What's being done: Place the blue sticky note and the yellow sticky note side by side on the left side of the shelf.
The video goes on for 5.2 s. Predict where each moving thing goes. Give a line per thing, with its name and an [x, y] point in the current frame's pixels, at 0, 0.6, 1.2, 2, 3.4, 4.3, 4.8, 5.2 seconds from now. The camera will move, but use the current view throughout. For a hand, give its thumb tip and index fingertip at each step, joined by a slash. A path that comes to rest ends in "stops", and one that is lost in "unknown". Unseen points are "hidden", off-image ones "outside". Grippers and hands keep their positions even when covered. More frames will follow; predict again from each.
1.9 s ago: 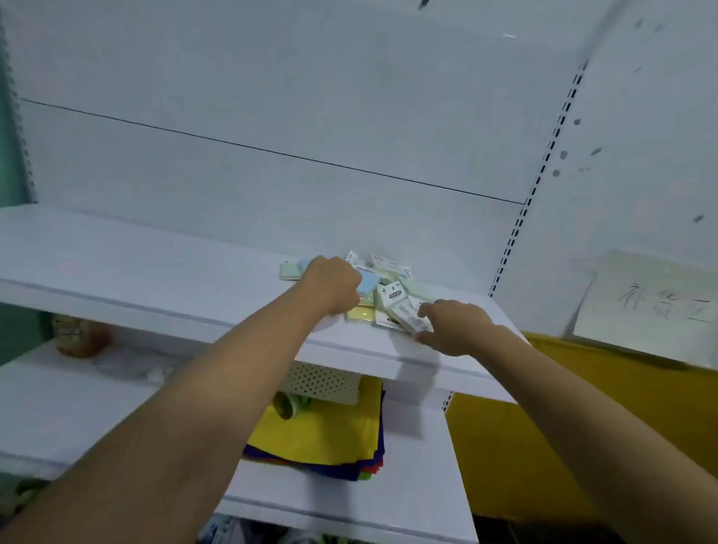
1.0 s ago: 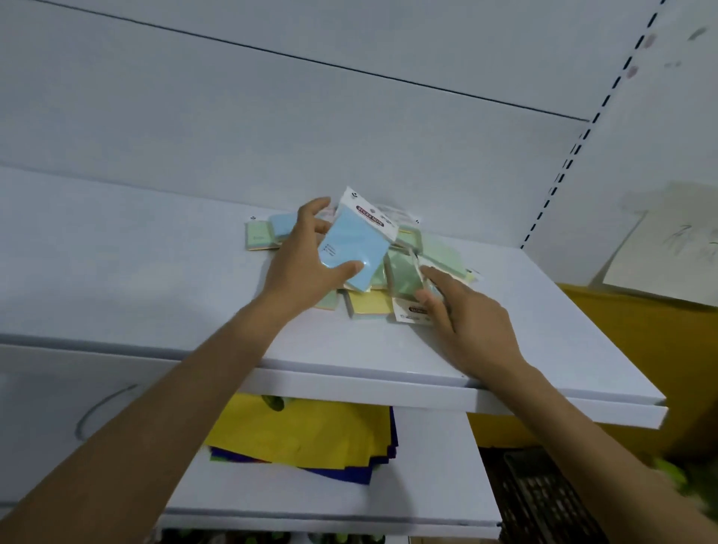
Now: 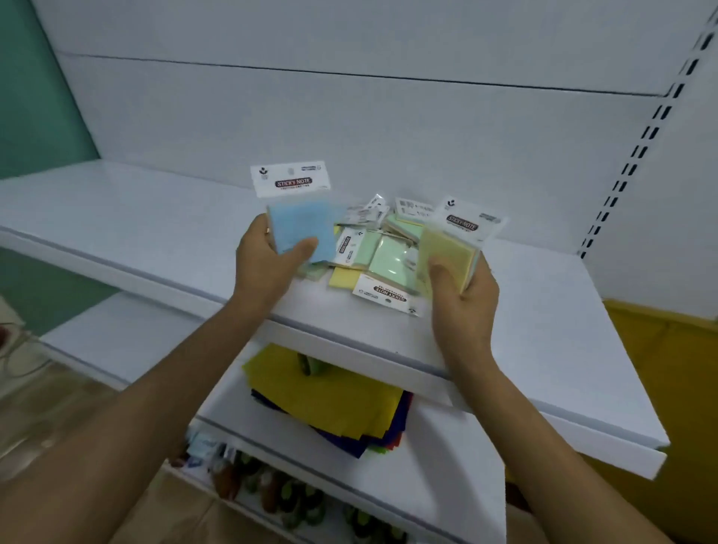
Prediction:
blue sticky note pack: [298, 215] [11, 346] outside outside [142, 149] stops
yellow sticky note pack: [452, 249] [175, 309] outside outside [178, 155] stops
left hand: [313, 238]/[292, 221] [34, 350]/[16, 329] outside outside [137, 155]/[134, 151] [135, 153]/[127, 151] [134, 150]/[126, 142] [131, 148]/[125, 143]
right hand: [438, 260]/[433, 244] [152, 315]/[150, 298] outside outside [176, 162]/[188, 159] [173, 158]/[190, 160] [177, 163]/[192, 162] [168, 162]/[193, 156]

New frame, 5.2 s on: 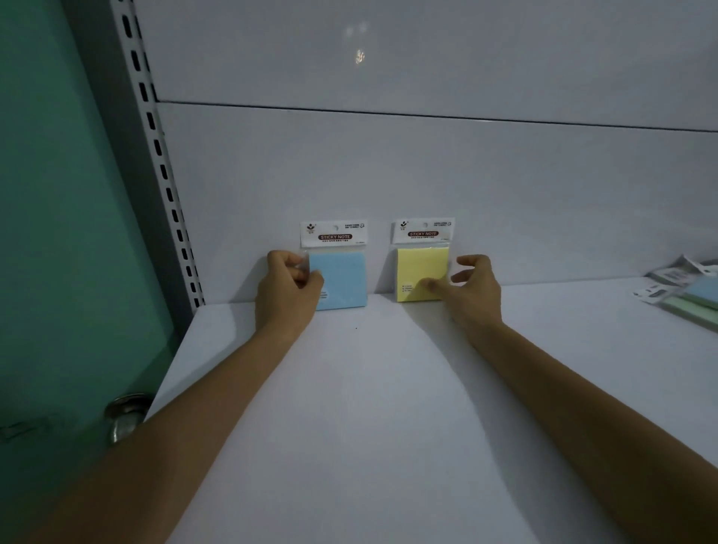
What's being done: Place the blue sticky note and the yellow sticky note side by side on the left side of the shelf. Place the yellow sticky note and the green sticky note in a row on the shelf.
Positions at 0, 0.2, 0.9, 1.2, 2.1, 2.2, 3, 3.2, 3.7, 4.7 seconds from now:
left hand: [317, 269]/[300, 263] [306, 274]/[276, 259] outside outside outside outside outside outside outside outside
right hand: [423, 278]/[456, 259] [446, 294]/[476, 264] outside outside outside outside outside outside outside outside

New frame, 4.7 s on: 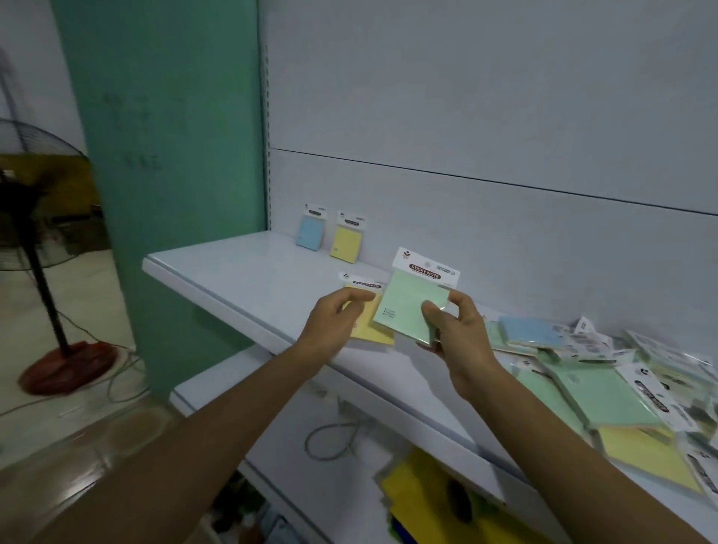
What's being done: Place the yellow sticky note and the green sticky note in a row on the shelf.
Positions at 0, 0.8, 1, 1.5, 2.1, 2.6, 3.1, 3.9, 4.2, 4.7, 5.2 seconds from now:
yellow sticky note pack: [369, 311] [224, 272] [255, 259] [327, 253] [350, 245] stops
green sticky note pack: [414, 297] [281, 274] [330, 274] [390, 262] [398, 254] stops
left hand: [357, 300]/[375, 295] [212, 279]/[211, 271] [246, 263]/[247, 254] [318, 255]/[315, 250] [343, 250]/[340, 244] [345, 249]/[340, 242] [344, 253]/[341, 239] [343, 247]/[342, 240] [342, 244]/[340, 237] [348, 252]/[357, 236] [446, 344]/[467, 316]
right hand: [426, 302]/[433, 290] [281, 277]/[293, 272] [326, 276]/[341, 274] [391, 269]/[401, 265] [403, 261]/[409, 261] [401, 259]/[410, 260] [405, 260]/[413, 259] [405, 255]/[419, 258] [404, 255]/[415, 260] [391, 276]/[406, 281] [469, 330]/[478, 333]

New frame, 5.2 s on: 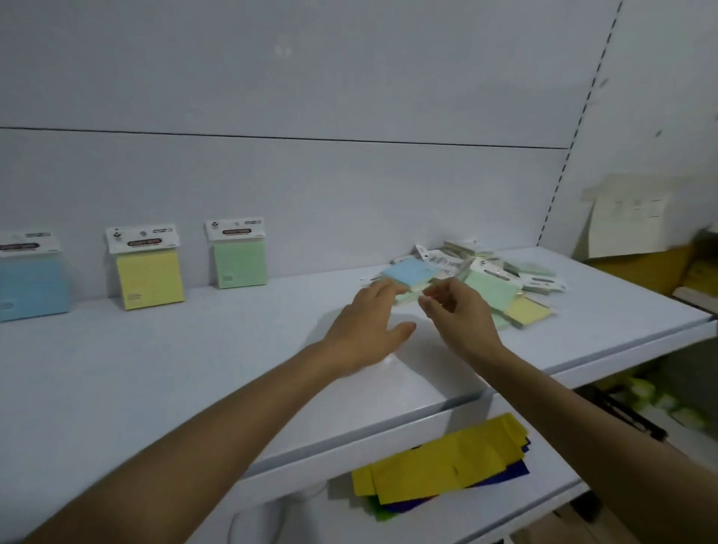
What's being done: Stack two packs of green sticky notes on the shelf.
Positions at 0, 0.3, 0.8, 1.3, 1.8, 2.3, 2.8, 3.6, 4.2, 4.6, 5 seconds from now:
green sticky note pack: [479, 317] [479, 317] [452, 313] [440, 316] [444, 316] [471, 300] [451, 269] [362, 270] [229, 248] [234, 257] [234, 256]
green sticky note pack: [491, 287] [491, 287] [506, 275] [499, 296] [492, 301] [506, 288] [511, 275] [412, 270] [265, 250] [260, 258] [257, 260]
left hand: [415, 320]/[405, 283] [489, 315]/[465, 287] [488, 321]/[454, 272] [479, 312]/[429, 300] [470, 304]/[440, 313] [486, 281]/[481, 276] [482, 285]/[463, 262] [376, 269]/[383, 256] [225, 266]/[228, 253] [230, 278]/[227, 261] [235, 270]/[229, 260]
right hand: [421, 295]/[425, 293] [501, 290]/[503, 277] [512, 279]/[508, 267] [504, 310]/[490, 274] [500, 325]/[481, 299] [509, 318]/[485, 286] [502, 280]/[494, 267] [399, 275]/[401, 257] [258, 258]/[271, 245] [257, 264]/[270, 249] [258, 265]/[280, 250]

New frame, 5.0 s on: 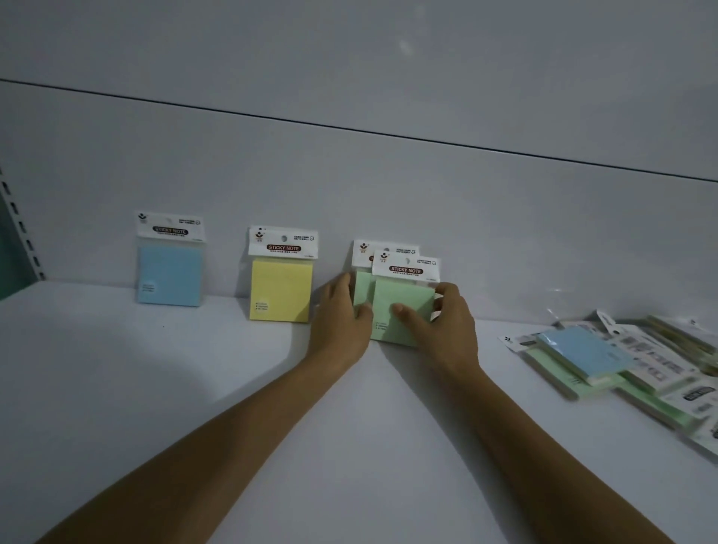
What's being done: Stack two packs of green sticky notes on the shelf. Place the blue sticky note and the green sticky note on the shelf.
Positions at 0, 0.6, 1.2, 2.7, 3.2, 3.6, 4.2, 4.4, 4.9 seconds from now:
green sticky note pack: [366, 278] [383, 283] hidden hidden hidden hidden hidden hidden hidden
green sticky note pack: [403, 299] [387, 291] [385, 286] [372, 278] stops
blue sticky note pack: [587, 351] [587, 351] [587, 351] [615, 423] [638, 451] [601, 410] [587, 415] [576, 386] [556, 380]
left hand: [370, 303]/[361, 284] [369, 312]/[361, 275] [362, 299]/[324, 256] [671, 451]/[616, 405] [717, 471]/[632, 427] [628, 386]/[621, 387] [633, 408]/[576, 352] [610, 379]/[586, 373] [573, 368]/[555, 362]
right hand: [397, 302]/[425, 285] [377, 323]/[407, 298] [380, 324]/[423, 287] [658, 401]/[645, 360] [712, 437]/[656, 377] [712, 398]/[687, 387] [689, 431]/[658, 390] [696, 404]/[671, 384] outside

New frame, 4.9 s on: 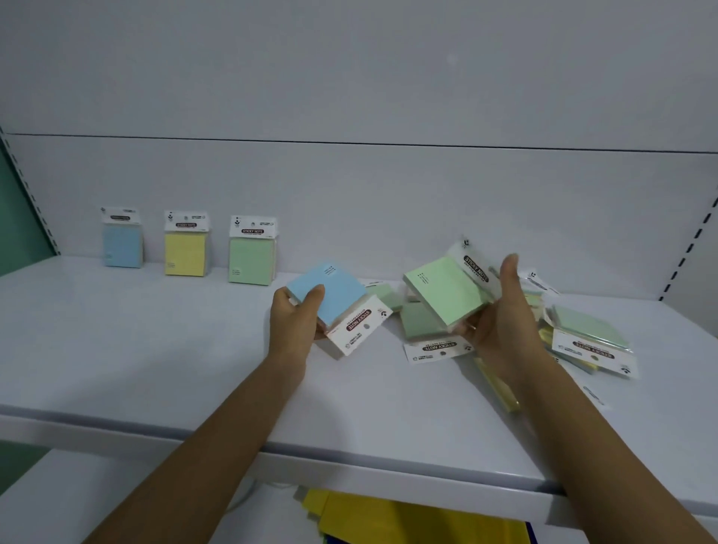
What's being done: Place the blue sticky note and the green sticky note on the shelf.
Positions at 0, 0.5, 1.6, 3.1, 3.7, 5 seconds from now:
blue sticky note pack: [337, 304] [324, 292] [124, 271] [112, 239] [110, 238] [95, 233]
green sticky note pack: [453, 285] [381, 299] [208, 249] [217, 248] [233, 248] [230, 250]
left hand: [318, 287]/[311, 284] [325, 292]/[320, 279] [129, 283]/[130, 265] [122, 247]/[113, 238] [134, 257]/[117, 244] [377, 295]/[380, 257]
right hand: [498, 255]/[459, 267] [385, 300]/[385, 287] [235, 262]/[243, 246] [209, 253]/[261, 238] [218, 263]/[271, 241] [400, 297]/[422, 278]

